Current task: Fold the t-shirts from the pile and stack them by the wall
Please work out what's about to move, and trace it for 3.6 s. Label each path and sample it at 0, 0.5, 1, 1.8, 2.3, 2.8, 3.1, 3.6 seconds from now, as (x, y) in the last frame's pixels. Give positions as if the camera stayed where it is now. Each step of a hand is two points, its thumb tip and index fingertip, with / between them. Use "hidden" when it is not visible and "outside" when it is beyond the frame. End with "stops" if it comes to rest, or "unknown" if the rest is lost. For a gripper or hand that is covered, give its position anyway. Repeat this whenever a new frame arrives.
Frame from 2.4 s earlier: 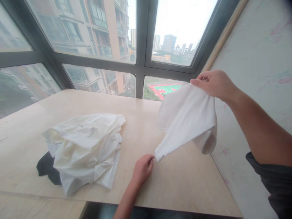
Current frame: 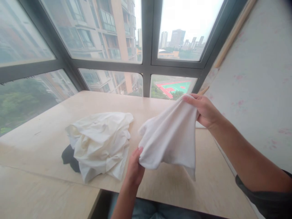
white t-shirt with black graphic print: (170, 137) (149, 115) (105, 123) (99, 130) stops
white t-shirt with small chest logo: (188, 119) (188, 119) (188, 119) (188, 119) (188, 119) (191, 106) (193, 108) (194, 119)
left hand: (144, 147)/(149, 145) (108, 150)/(108, 150) (131, 162)/(132, 161) (156, 146)/(157, 147) stops
right hand: (183, 98)/(183, 102) (161, 51)/(160, 56) (90, 90)/(92, 92) (194, 124)/(191, 124) (188, 120)/(185, 115) (189, 118)/(188, 118) (192, 118)/(190, 117) (186, 133)/(185, 131)

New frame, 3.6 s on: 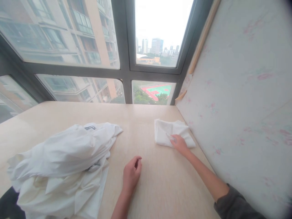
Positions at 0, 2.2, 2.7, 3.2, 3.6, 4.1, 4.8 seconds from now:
white t-shirt with small chest logo: (173, 133) (132, 147) (109, 149) (92, 158) (84, 162) (78, 164) (78, 164)
right hand: (172, 139)/(170, 137) (159, 115)/(154, 111) (170, 108)/(167, 107) (89, 112)/(80, 112) (159, 147)/(157, 148) (158, 164)/(161, 175) (156, 163)/(159, 173)

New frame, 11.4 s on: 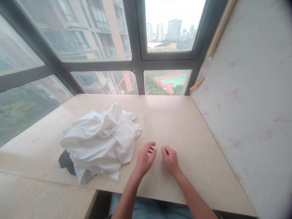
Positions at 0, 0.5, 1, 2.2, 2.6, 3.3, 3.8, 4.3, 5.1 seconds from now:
white t-shirt with small chest logo: (102, 140) (105, 137) (149, 149) (154, 152) (153, 151) (152, 154) (152, 153) (149, 154) (160, 160)
left hand: (154, 148)/(155, 145) (113, 122)/(112, 120) (166, 161)/(170, 157) (175, 175)/(178, 174) (191, 168)/(189, 161) (157, 179)/(154, 183) (151, 172)/(156, 167) (172, 195)/(181, 183) (170, 127)/(177, 128)

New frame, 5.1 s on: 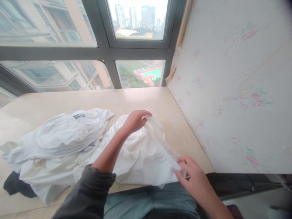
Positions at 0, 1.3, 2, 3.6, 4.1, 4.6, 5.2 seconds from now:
white t-shirt with small chest logo: (139, 153) (134, 155) (132, 155) (130, 146) (132, 144) (132, 143) (140, 129)
left hand: (146, 120)/(153, 119) (120, 134)/(120, 133) (113, 144)/(116, 140) unknown
right hand: (176, 169)/(178, 175) (169, 156)/(171, 154) (165, 153)/(164, 157) (241, 66)/(225, 68) unknown

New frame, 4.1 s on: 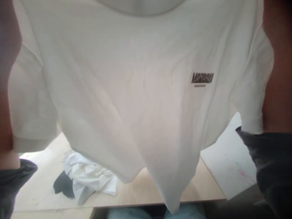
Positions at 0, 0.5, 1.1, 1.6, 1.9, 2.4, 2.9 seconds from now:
white t-shirt with small chest logo: (150, 137) (150, 141) (153, 143) stops

